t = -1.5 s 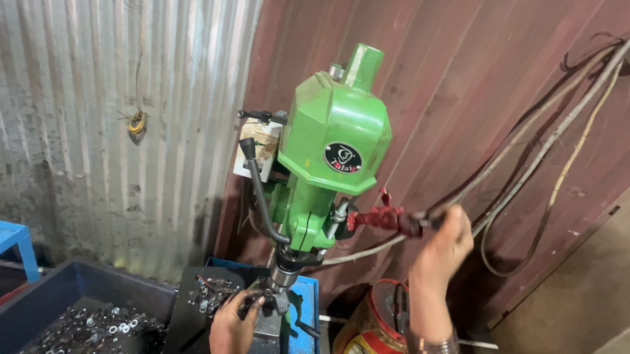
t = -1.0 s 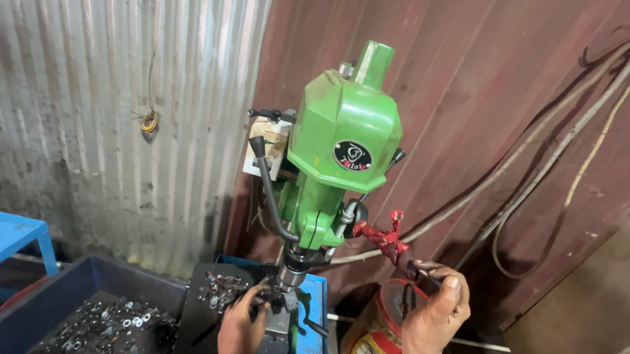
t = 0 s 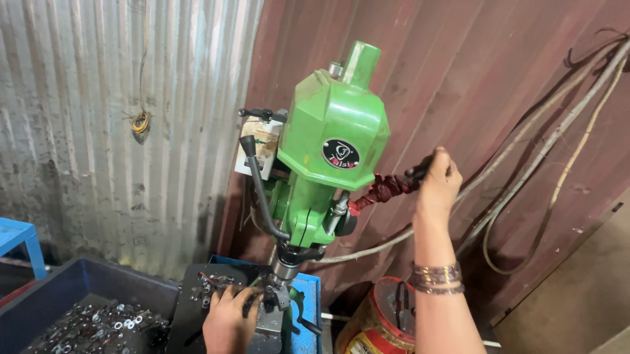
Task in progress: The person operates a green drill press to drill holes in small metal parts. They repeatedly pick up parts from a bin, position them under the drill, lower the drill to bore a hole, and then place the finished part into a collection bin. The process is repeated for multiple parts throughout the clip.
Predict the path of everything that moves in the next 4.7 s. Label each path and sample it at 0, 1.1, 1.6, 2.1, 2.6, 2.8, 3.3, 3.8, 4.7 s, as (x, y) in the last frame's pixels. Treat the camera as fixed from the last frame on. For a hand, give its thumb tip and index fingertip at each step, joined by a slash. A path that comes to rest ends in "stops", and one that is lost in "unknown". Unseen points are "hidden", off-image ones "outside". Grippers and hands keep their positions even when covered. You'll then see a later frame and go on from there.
drill feed lever wrapped in red cloth: (392, 187) (391, 252) (397, 201) (393, 188) (395, 188) (399, 201) (392, 247) (391, 246) (398, 188)
right hand: (446, 150)/(428, 162) (439, 278)/(422, 270) (455, 170)/(440, 191) (448, 150)/(431, 167) (450, 150)/(432, 167) (459, 175)/(439, 184) (448, 271)/(428, 267) (447, 274)/(425, 266) (452, 152)/(435, 166)

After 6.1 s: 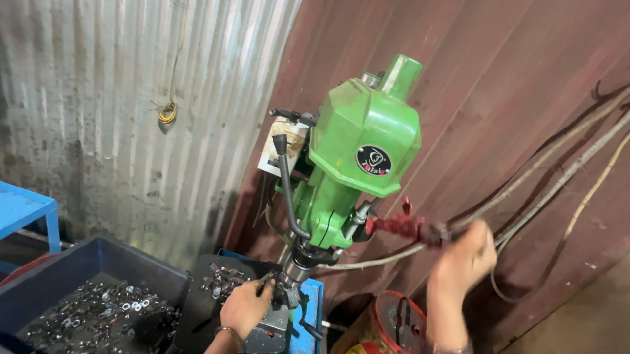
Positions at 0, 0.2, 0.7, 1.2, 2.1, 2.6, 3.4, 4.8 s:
drill feed lever wrapped in red cloth: (413, 228) (412, 202) (412, 203) (409, 202) (412, 210) (401, 261) stops
left hand: (272, 282)/(266, 290) (232, 283)/(231, 282) (232, 289)/(226, 272) (235, 301)/(236, 290) (271, 295)/(270, 291) (272, 294)/(273, 277) (272, 291)/(269, 278) (265, 291)/(264, 286)
right hand: (476, 227)/(456, 236) (474, 171)/(455, 183) (476, 170)/(457, 185) (473, 168)/(454, 184) (477, 183)/(454, 196) (448, 289)/(427, 283) (458, 280)/(438, 277) (461, 285)/(435, 281)

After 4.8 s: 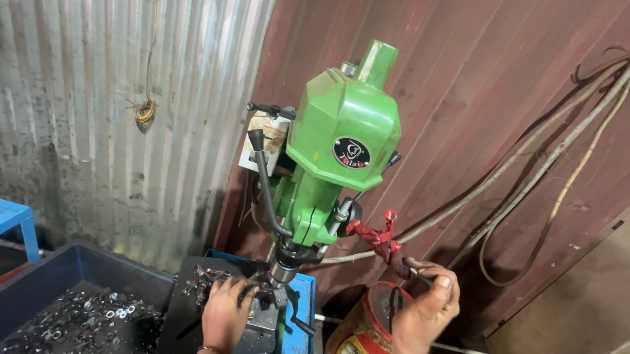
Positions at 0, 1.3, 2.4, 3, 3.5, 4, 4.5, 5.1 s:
drill feed lever wrapped in red cloth: (390, 250) (399, 193) (398, 194) (400, 194) (399, 197) (395, 227) (400, 220) (401, 202)
left hand: (255, 290)/(253, 285) (114, 319)/(96, 306) (221, 332)/(219, 296) (261, 299)/(262, 280) (266, 299)/(256, 288) (250, 297)/(250, 282) (254, 293)/(255, 284) (258, 288)/(258, 278)
right hand: (448, 275)/(423, 272) (459, 160)/(440, 174) (456, 160)/(438, 177) (459, 161)/(440, 179) (458, 165)/(439, 181) (458, 227)/(432, 230) (460, 207)/(439, 215) (457, 174)/(440, 187)

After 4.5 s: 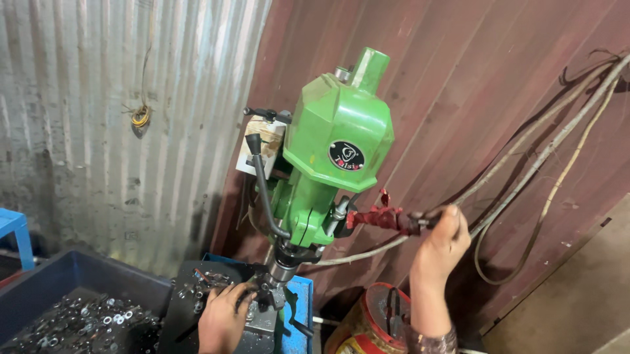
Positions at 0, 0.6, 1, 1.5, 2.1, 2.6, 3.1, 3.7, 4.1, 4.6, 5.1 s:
drill feed lever wrapped in red cloth: (396, 220) (396, 203) (397, 204) (396, 206) (394, 205) (393, 226) (386, 252) (386, 251) (398, 209) (399, 215) (386, 251)
right hand: (453, 207)/(433, 215) (450, 175)/(433, 188) (450, 179)/(435, 192) (452, 181)/(435, 193) (451, 181)/(432, 192) (455, 224)/(432, 230) (441, 279)/(419, 274) (438, 281)/(420, 274) (457, 187)/(437, 196) (459, 202)/(439, 207) (440, 275)/(420, 273)

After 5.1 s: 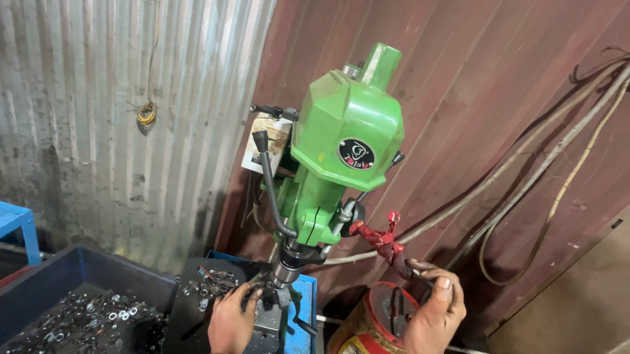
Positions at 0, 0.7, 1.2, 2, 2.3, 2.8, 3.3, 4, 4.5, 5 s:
drill feed lever wrapped in red cloth: (392, 251) (399, 190) (402, 202) (393, 251) (392, 251) (405, 218) (404, 219) (392, 250) (404, 216) (401, 190)
left hand: (258, 293)/(256, 285) (253, 290)/(247, 286) (262, 290)/(257, 283) (254, 284)/(258, 274) (245, 299)/(258, 274) (245, 313)/(258, 278) (240, 323)/(260, 282) (244, 316)/(258, 276) (249, 324)/(259, 282) (234, 303)/(241, 284)
right hand: (447, 276)/(426, 274) (453, 154)/(435, 170) (465, 176)/(444, 186) (450, 280)/(426, 274) (450, 281)/(426, 275) (467, 202)/(444, 209) (467, 209)/(445, 216) (446, 278)/(425, 272) (467, 204)/(444, 212) (457, 153)/(437, 170)

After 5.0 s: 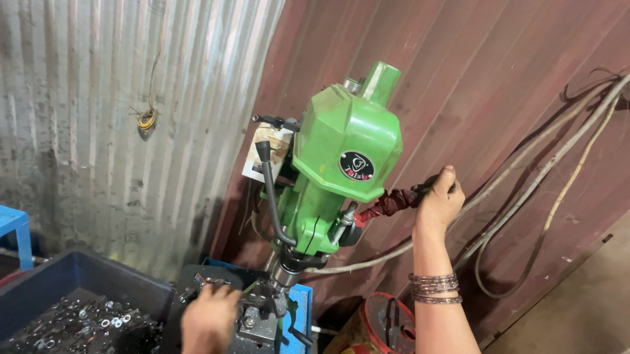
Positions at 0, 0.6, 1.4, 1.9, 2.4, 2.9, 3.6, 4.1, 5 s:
drill feed lever wrapped in red cloth: (398, 201) (396, 201) (394, 202) (392, 208) (389, 252) (386, 259) (397, 213) (385, 252) (398, 206)
left hand: (230, 312)/(237, 292) (154, 339)/(157, 295) (261, 306)/(252, 287) (254, 303)/(253, 289) (252, 300)/(249, 287) (253, 300)/(251, 286) (254, 298)/(250, 288) (254, 299)/(250, 287) (260, 303)/(255, 282)
right hand: (452, 166)/(433, 182) (454, 167)/(435, 184) (449, 170)/(430, 186) (451, 181)/(429, 195) (440, 264)/(417, 268) (434, 282)/(416, 279) (452, 189)/(434, 200) (444, 272)/(429, 287) (452, 174)/(442, 195)

